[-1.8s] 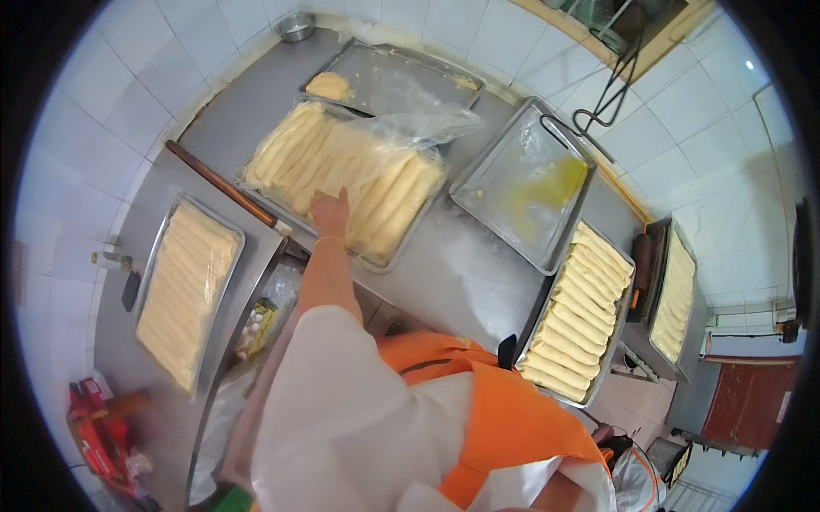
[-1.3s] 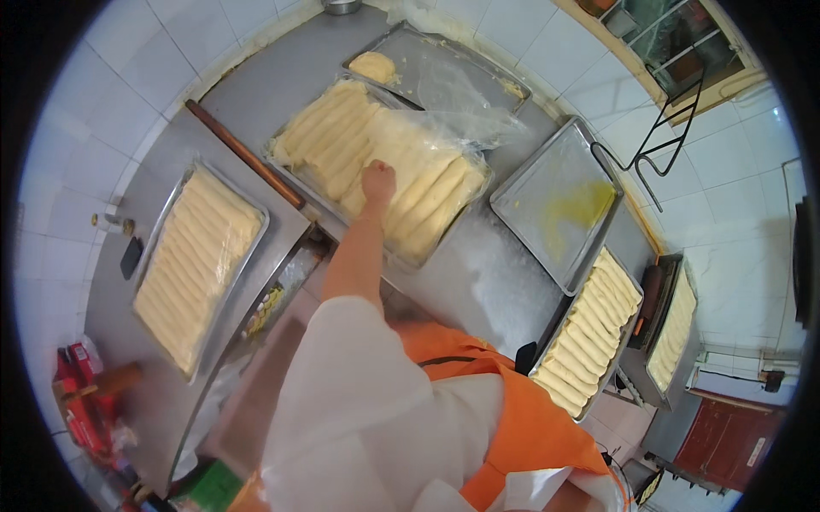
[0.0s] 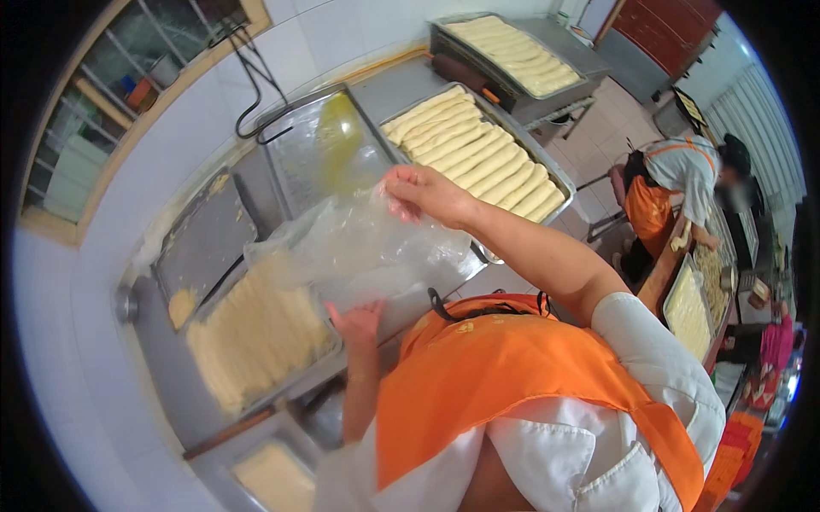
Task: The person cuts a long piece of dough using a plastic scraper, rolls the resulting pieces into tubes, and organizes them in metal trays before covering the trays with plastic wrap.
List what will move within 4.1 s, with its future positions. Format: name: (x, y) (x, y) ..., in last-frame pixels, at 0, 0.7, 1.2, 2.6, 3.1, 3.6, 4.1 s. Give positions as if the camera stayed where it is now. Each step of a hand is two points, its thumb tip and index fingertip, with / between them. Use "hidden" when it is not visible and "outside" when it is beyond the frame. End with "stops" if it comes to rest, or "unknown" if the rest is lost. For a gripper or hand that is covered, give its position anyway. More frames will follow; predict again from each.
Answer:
clear plastic wrap sheet: (365, 243) (502, 174) (538, 103) (470, 165) (473, 160) (462, 162) (454, 167)
left hand: (329, 297)/(354, 289) (458, 122)/(439, 99) (504, 5)/outside (378, 142)/(357, 135) (452, 180)/(428, 162) (434, 181)/(412, 173) (398, 136)/(378, 135)
right hand: (389, 184)/(384, 192) (589, 206)/(580, 207) (624, 143)/(619, 135) (516, 255)/(516, 272) (539, 177)/(540, 166) (524, 180)/(526, 173) (481, 139)/(479, 125)

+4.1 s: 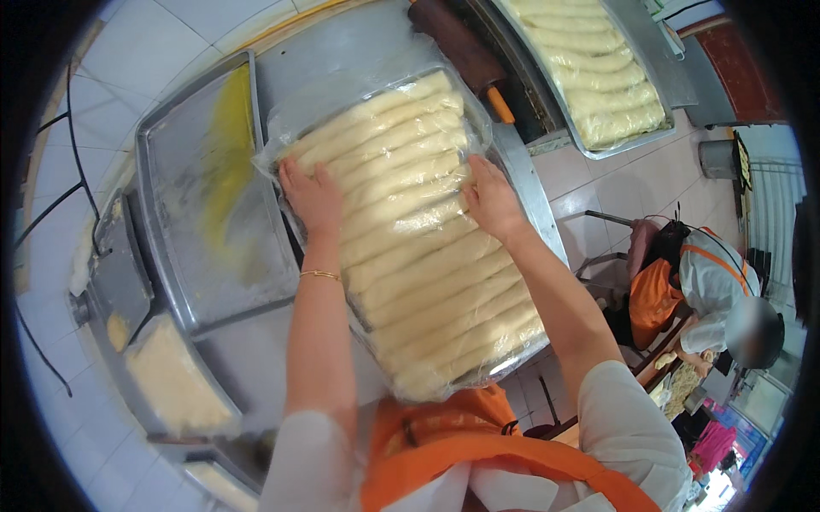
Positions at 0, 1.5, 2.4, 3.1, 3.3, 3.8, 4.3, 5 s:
clear plastic wrap sheet: (407, 224) (419, 240) (427, 270) (439, 267) stops
left hand: (322, 163)/(290, 156) (371, 132)/(356, 110) (409, 337)/(408, 305) (381, 371)/(392, 368) (382, 376)/(392, 368) (399, 390)/(406, 383) (440, 400)/(450, 378) (436, 379)/(439, 365)
right hand: (468, 184)/(475, 155) (396, 109)/(392, 90) (478, 340)/(476, 321) (417, 402)/(415, 394) (413, 400)/(412, 391) (467, 378)/(466, 372) (498, 368)/(502, 358) (508, 353)/(510, 344)

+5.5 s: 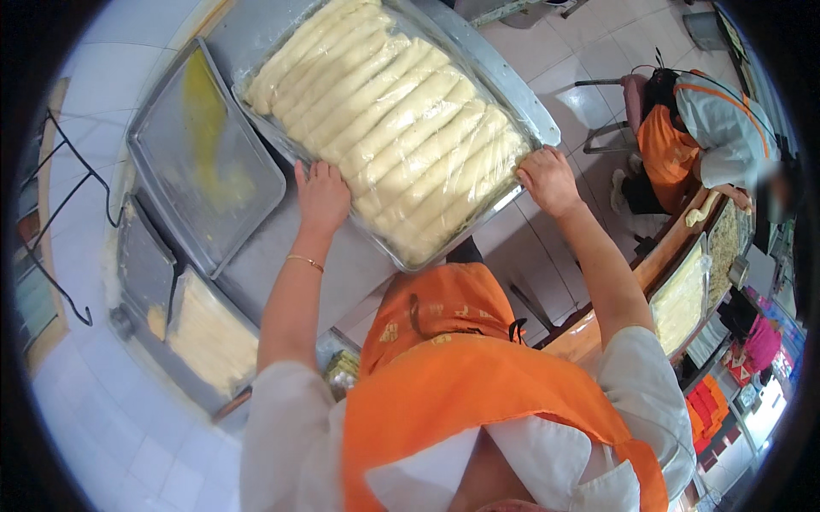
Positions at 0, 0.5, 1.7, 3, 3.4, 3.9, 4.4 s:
clear plastic wrap sheet: (391, 128) (390, 118) (383, 118) (434, 138) (459, 135) (474, 139) (498, 140)
metal tray of dough rolls: (391, 128) (391, 128) (391, 128) (430, 146) (454, 140) (468, 145) (490, 151)
left hand: (343, 182)/(334, 173) (288, 134)/(278, 123) (295, 59)/(288, 45) (301, 69)/(297, 82) (298, 121)/(293, 128) (327, 194)/(330, 204) (342, 218)/(348, 237)
right hand: (523, 174)/(525, 168) (534, 170)/(535, 161) (415, 57)/(427, 36) (551, 210)/(547, 206) (580, 141)/(579, 149) (579, 103)/(584, 117) (607, 110)/(607, 121)

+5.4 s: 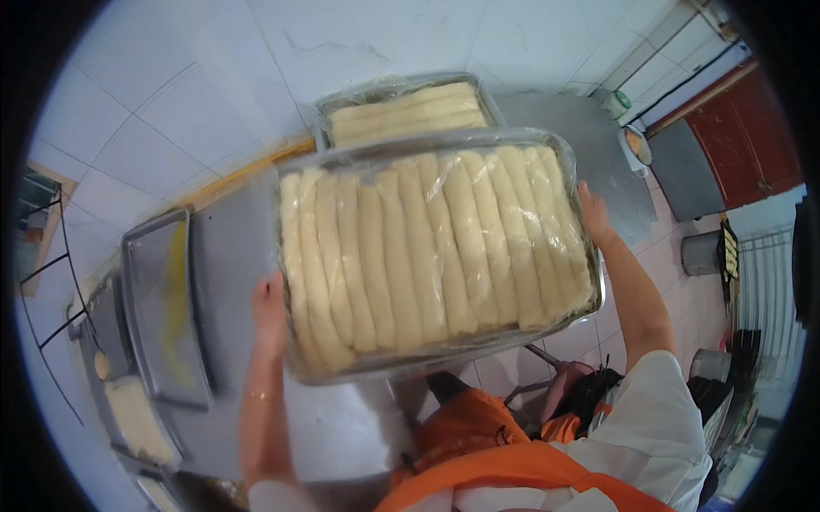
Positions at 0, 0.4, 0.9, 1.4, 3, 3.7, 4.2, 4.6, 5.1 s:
clear plastic wrap sheet: (433, 250) (433, 184) (415, 185) (416, 184) (409, 176) stops
metal tray of dough rolls: (433, 252) (434, 184) (416, 186) (416, 187) (409, 176) stops
left hand: (276, 275)/(283, 288) (282, 195)/(287, 211) (287, 188)/(285, 204) (336, 267)/(332, 260) (375, 292)/(343, 261) outside outside outside outside
right hand: (581, 181)/(572, 193) (565, 122)/(566, 136) (423, 107)/(409, 89) (414, 272)/(402, 258) (541, 246)/(541, 234) (425, 446)/(411, 447) (353, 480)/(347, 480) (343, 457)/(342, 450) (246, 459)/(249, 450)

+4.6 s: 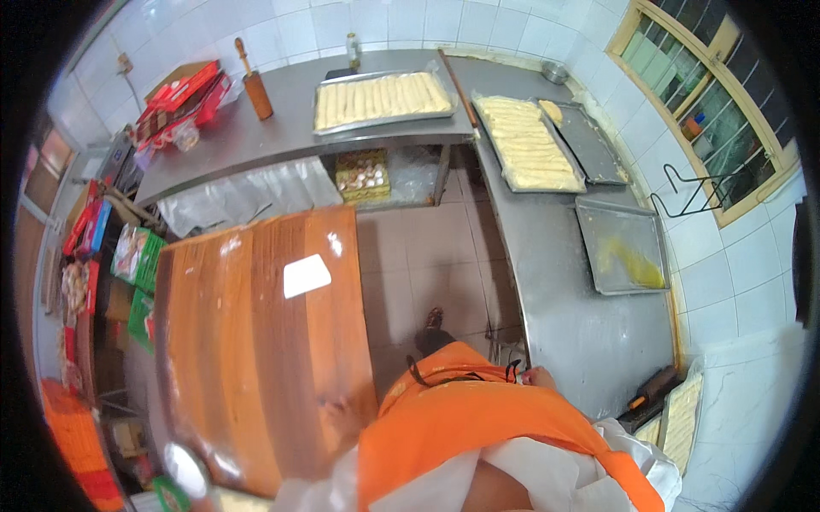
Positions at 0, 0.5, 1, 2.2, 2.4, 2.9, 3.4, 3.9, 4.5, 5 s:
metal tray of plastic-covered dough rolls: (525, 143) (525, 143) (525, 143) (521, 156) (521, 161) (514, 172) (497, 181) (518, 167) (515, 188) (538, 262)
empty oiled metal tray: (623, 246) (623, 246) (623, 246) (623, 246) (623, 246) (623, 246) (613, 264) stops
left hand: (357, 409)/(336, 395) (330, 333)/(317, 331) (326, 241)/(322, 244) (476, 115)/(471, 111) (481, 113)/(477, 108) (485, 120)/(481, 123) (487, 115)/(482, 118) (486, 114)/(482, 118) (491, 128)/(493, 131) (503, 184)/(501, 188)
right hand: (521, 381)/(523, 380) (511, 272)/(515, 277) (489, 198)/(492, 204) (510, 208)/(508, 216) (500, 214)/(497, 223) (500, 237)/(495, 247) (574, 271)/(567, 272) (531, 224)/(521, 229) (502, 253)/(498, 256) (545, 357)/(540, 361)

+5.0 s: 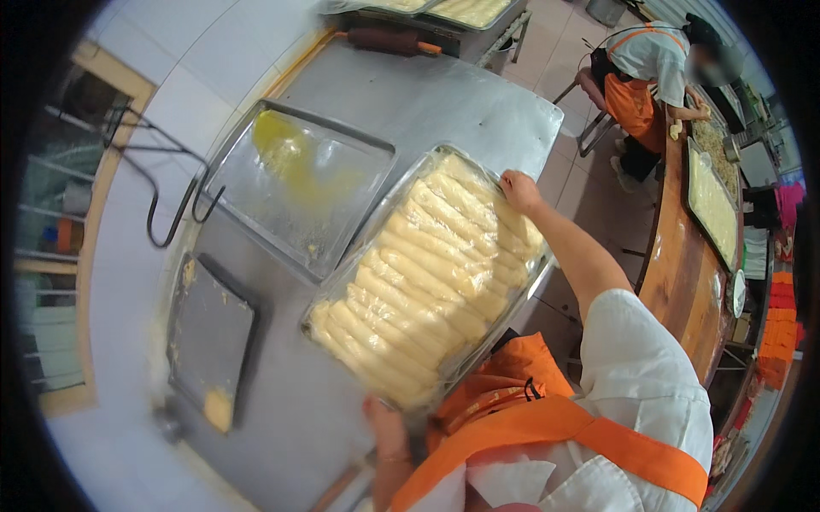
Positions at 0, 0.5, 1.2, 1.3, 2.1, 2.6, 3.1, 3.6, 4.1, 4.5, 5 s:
metal tray of plastic-covered dough rolls: (425, 279) (464, 189) (485, 152) (485, 152) (485, 152) (485, 152) (485, 152) (485, 152) hidden hidden hidden
empty oiled metal tray: (299, 186) (299, 186) (299, 186) (311, 169) (285, 210) (286, 221) (327, 239) hidden hidden hidden hidden
left hand: (372, 390)/(374, 387) (433, 310)/(433, 314) (316, 273)/(322, 283) (312, 255)/(315, 266) (293, 284)/(294, 290) (297, 277)/(287, 270) (440, 301)/(440, 296) (560, 341)/(559, 337) (601, 396)/(604, 388) (598, 398)/(604, 388) (625, 434)/(626, 424)
right hand: (501, 181)/(503, 182) (509, 103)/(508, 97) (564, 275)/(569, 262) (571, 294)/(573, 280) (575, 356)/(572, 347) (563, 403)/(564, 397) (524, 469)/(524, 465) (482, 503)/(482, 499) outside outside outside

